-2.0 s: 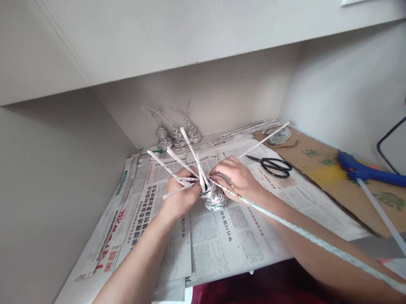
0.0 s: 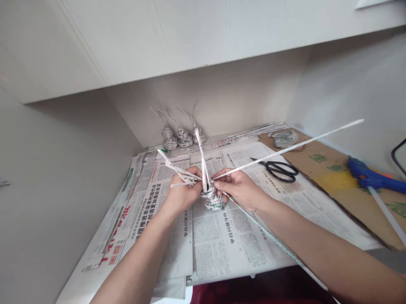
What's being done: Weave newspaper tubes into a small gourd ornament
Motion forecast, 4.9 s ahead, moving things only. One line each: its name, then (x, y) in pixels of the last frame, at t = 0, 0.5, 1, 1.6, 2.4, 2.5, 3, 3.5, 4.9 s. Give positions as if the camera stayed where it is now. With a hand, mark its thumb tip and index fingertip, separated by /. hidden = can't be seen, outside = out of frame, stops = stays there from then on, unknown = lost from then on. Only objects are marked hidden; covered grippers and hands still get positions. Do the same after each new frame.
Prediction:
partly woven newspaper gourd with protruding tubes: (212, 197) (216, 197) (213, 198) (212, 198) (212, 197) (215, 196) (219, 205) (218, 193) (225, 206)
left hand: (202, 183)/(205, 182) (206, 185)/(209, 187) (206, 185)/(206, 184) (208, 184)/(215, 178) (206, 182)/(211, 177) (208, 184)/(212, 179) (211, 188)/(214, 182) (215, 192)/(214, 172) (214, 188)/(214, 186)
right hand: (212, 184)/(214, 181) (215, 182)/(216, 181) (213, 185)/(213, 184) (214, 183)/(213, 184) (216, 180)/(216, 178) (217, 177)/(218, 176) (215, 177)/(218, 179) (220, 171)/(221, 171) (216, 178)/(215, 179)

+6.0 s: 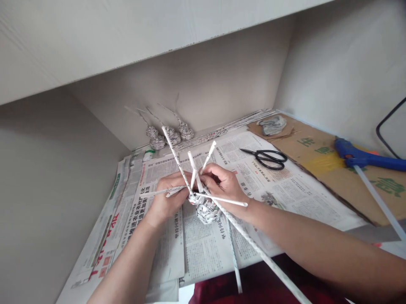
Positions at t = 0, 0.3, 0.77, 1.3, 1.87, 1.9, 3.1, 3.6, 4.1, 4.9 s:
partly woven newspaper gourd with protruding tubes: (206, 208) (206, 208) (206, 210) (205, 201) (203, 202) (203, 202) (206, 204) (205, 202) (201, 196) (199, 197)
left hand: (195, 187)/(199, 189) (201, 185)/(194, 182) (204, 189)/(202, 186) (199, 189)/(202, 181) (199, 187)/(200, 182) (200, 187)/(200, 182) (206, 192)/(201, 191) (204, 191)/(204, 188) (194, 180)/(192, 177) (193, 179)/(192, 178)
right hand: (201, 177)/(198, 181) (201, 178)/(198, 178) (199, 181)/(197, 176) (199, 182)/(203, 181) (199, 185)/(199, 185) (199, 185)/(199, 185) (204, 185)/(197, 186) (217, 161)/(213, 159) (219, 161)/(211, 150) (199, 176)/(194, 172)

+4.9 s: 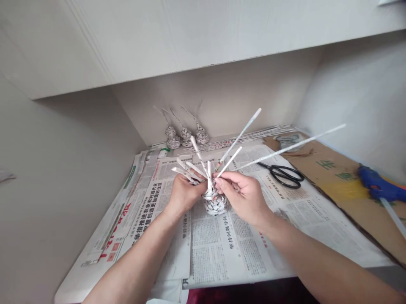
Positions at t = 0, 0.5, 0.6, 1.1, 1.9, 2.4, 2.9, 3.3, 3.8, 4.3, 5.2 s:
partly woven newspaper gourd with protruding tubes: (214, 201) (216, 204) (217, 204) (216, 204) (218, 202) (220, 205) (219, 205) (220, 206) (221, 211) (223, 215) (220, 207)
left hand: (210, 183)/(209, 181) (212, 186)/(210, 186) (211, 186)/(211, 186) (211, 188)/(209, 185) (215, 187)/(216, 181) (216, 189)/(222, 188) (211, 188)/(218, 187) (215, 190)/(222, 194) (217, 191)/(223, 194) (216, 190)/(212, 183) (210, 190)/(212, 192)
right hand: (218, 181)/(213, 176) (219, 192)/(206, 187) (222, 183)/(214, 179) (220, 185)/(218, 180) (223, 179)/(221, 177) (220, 177)/(221, 180) (224, 182)/(224, 184) (223, 184)/(220, 186) (223, 183)/(220, 188) (220, 185)/(216, 188) (220, 185)/(215, 186)

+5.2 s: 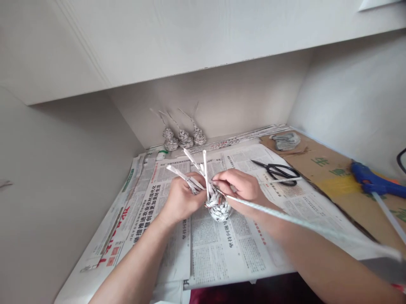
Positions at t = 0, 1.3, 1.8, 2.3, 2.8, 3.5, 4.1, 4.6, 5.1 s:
partly woven newspaper gourd with protruding tubes: (218, 206) (216, 197) (214, 200) (216, 202) (215, 201) (212, 204) (212, 203) (212, 206) (212, 207)
left hand: (208, 190)/(210, 191) (202, 184)/(212, 181) (204, 183)/(208, 183) (209, 185)/(207, 184) (206, 182)/(211, 177) (203, 183)/(211, 179) (205, 182)/(209, 179) (207, 186)/(215, 184) (206, 190)/(219, 189)
right hand: (218, 184)/(213, 185) (215, 176)/(212, 177) (216, 182)/(211, 179) (216, 180)/(212, 176) (217, 177)/(219, 178) (214, 186)/(212, 181) (216, 180)/(219, 178) (216, 181)/(214, 179) (218, 181)/(215, 182)

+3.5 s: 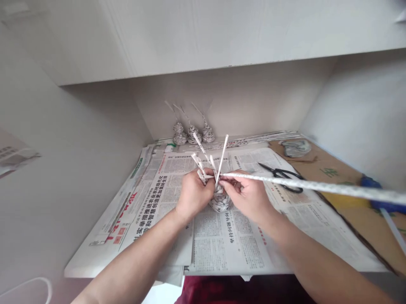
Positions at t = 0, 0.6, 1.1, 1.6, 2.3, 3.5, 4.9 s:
left hand: (211, 179)/(220, 176) (214, 177)/(218, 175) (215, 181)/(224, 180) (215, 185)/(227, 185) (222, 188)/(232, 191) (215, 177)/(221, 174) (218, 170)/(218, 170)
right hand: (223, 182)/(221, 178) (227, 177)/(229, 175) (226, 177)/(223, 175) stops

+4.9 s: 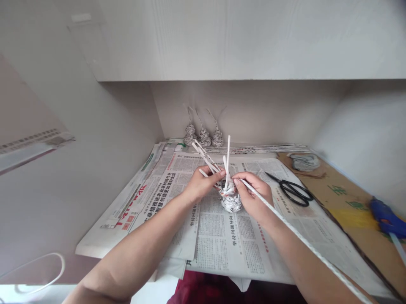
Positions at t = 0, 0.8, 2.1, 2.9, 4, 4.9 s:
left hand: (228, 172)/(227, 173) (226, 191)/(230, 173) (225, 188)/(230, 190) (230, 185)/(228, 180) (230, 185)/(232, 183) (219, 179)/(222, 179)
right hand: (237, 181)/(233, 180) (238, 178)/(237, 179) (235, 181)/(234, 183) (235, 182)/(234, 183) (239, 187)/(236, 188) (233, 186)/(231, 187)

